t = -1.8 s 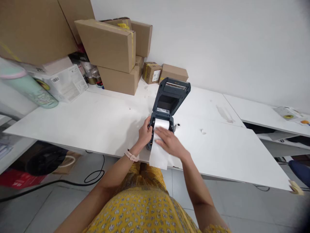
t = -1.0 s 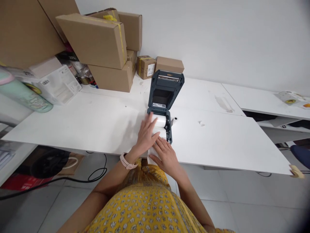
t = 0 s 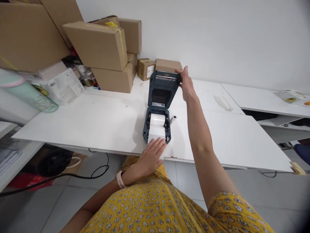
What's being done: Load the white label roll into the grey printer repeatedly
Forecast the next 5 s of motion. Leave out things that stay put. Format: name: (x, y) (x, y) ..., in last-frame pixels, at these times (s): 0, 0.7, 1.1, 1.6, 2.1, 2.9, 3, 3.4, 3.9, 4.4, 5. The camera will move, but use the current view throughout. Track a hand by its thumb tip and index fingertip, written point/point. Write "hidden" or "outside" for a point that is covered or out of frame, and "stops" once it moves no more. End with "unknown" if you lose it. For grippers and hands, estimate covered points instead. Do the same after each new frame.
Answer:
grey label printer lid: (163, 89) (158, 122) (158, 123) (159, 123) (158, 122) (158, 122) (158, 122) (158, 122) (158, 122) (158, 122) (162, 93)
left hand: (165, 161)/(168, 145) (150, 124)/(148, 121) (150, 125)/(147, 122) (155, 152)/(151, 158) (149, 149)/(143, 157) (152, 138)/(146, 122) (152, 139)/(145, 123) (151, 139)/(145, 124) (151, 138)/(143, 124) (148, 134)/(143, 122) (149, 117)/(145, 109)
right hand: (187, 68)/(175, 69) (166, 132)/(171, 125) (166, 133)/(172, 125) (166, 133)/(171, 122) (163, 134)/(159, 128) (157, 130)/(157, 130) (158, 131)/(157, 129) (155, 128)/(156, 128) (163, 133)/(167, 125) (170, 134)/(173, 125) (175, 80)/(182, 68)

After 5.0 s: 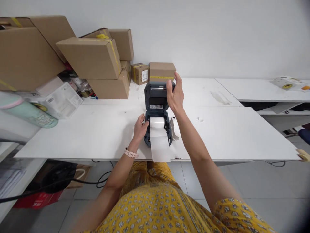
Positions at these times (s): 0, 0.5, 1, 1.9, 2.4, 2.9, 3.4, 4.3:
large white label roll: (157, 123) (156, 121) (160, 120) (188, 123) stops
small white label roll: (173, 119) (173, 119) (173, 119) (173, 119) (178, 109) (154, 126) stops
left hand: (148, 120)/(144, 113) (149, 125)/(146, 113) stops
right hand: (169, 82)/(174, 69) (155, 124)/(152, 114) (164, 128)/(155, 108) (179, 119)/(173, 114) (174, 115)/(174, 113) (156, 128)/(153, 125) (158, 141)/(152, 136) (160, 146)/(154, 140)

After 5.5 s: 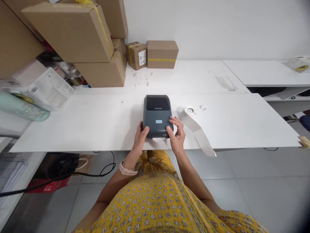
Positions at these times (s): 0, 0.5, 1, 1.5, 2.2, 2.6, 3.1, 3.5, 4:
grey label printer lid: (158, 115) (158, 116) (159, 116) (159, 116) (160, 111) (159, 84) (158, 78) stops
small white label roll: hidden hidden hidden hidden hidden (157, 119) (156, 117) (155, 117) (182, 105)
left hand: (148, 127)/(145, 120) (151, 125)/(145, 119) (158, 141)/(160, 147) (162, 139)/(164, 145) (142, 124)/(143, 115) (150, 110)/(143, 99) (151, 116)/(146, 104) (146, 118)/(143, 102) (146, 117)/(143, 103)
right hand: (167, 128)/(169, 121) (168, 127)/(172, 116) (168, 127)/(173, 115) (165, 128)/(165, 119) (177, 126)/(176, 113) (174, 84)/(183, 66) (157, 110)/(152, 110) (157, 118)/(149, 117) (182, 112)/(178, 104)

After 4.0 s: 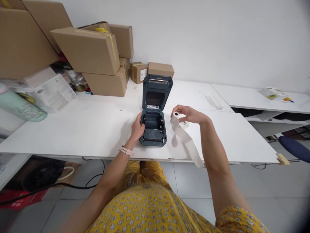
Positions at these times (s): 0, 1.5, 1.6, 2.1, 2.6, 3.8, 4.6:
large white label roll: (183, 126) (168, 112) (156, 117) (152, 122) stops
small white label roll: (175, 116) hidden (170, 127) stops
left hand: (143, 126)/(142, 112) (143, 126)/(141, 111) (143, 126)/(140, 112) (143, 125)/(139, 112) (142, 125)/(139, 112) (157, 136)/(159, 134) (155, 157)/(158, 146)
right hand: (175, 122)/(172, 115) (163, 122)/(160, 113) (159, 126)/(156, 115) (150, 129)/(149, 120) (148, 145)/(144, 135) (146, 152)/(146, 140) (176, 83)/(173, 76)

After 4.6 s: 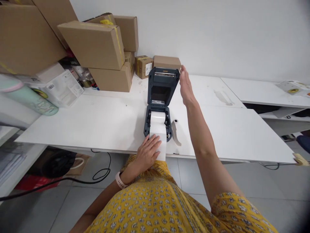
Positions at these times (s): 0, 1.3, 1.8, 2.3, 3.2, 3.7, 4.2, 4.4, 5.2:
grey label printer lid: (163, 86) (159, 120) (159, 120) (159, 120) (159, 119) (159, 119) (161, 115) (162, 102) (162, 86)
left hand: (159, 151)/(163, 141) (151, 127)/(147, 121) (151, 127)/(147, 122) (155, 147)/(152, 153) (142, 135)/(141, 128) (153, 136)/(144, 122) (145, 127)/(145, 116) (144, 111)/(142, 102) (149, 120)/(145, 108)

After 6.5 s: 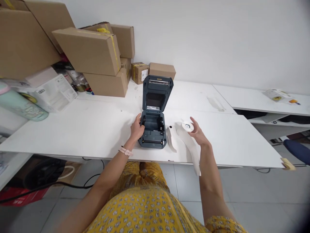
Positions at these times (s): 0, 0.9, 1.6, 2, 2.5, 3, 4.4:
small white label roll: (170, 129) (170, 126) (161, 128) (149, 126) (149, 125) (149, 126) (152, 128)
right hand: (186, 132)/(190, 117) (168, 128)/(168, 124) (164, 130)/(161, 127) (153, 127)/(151, 125) (157, 129)/(149, 130) (152, 140)/(145, 133) (154, 149)/(148, 145)

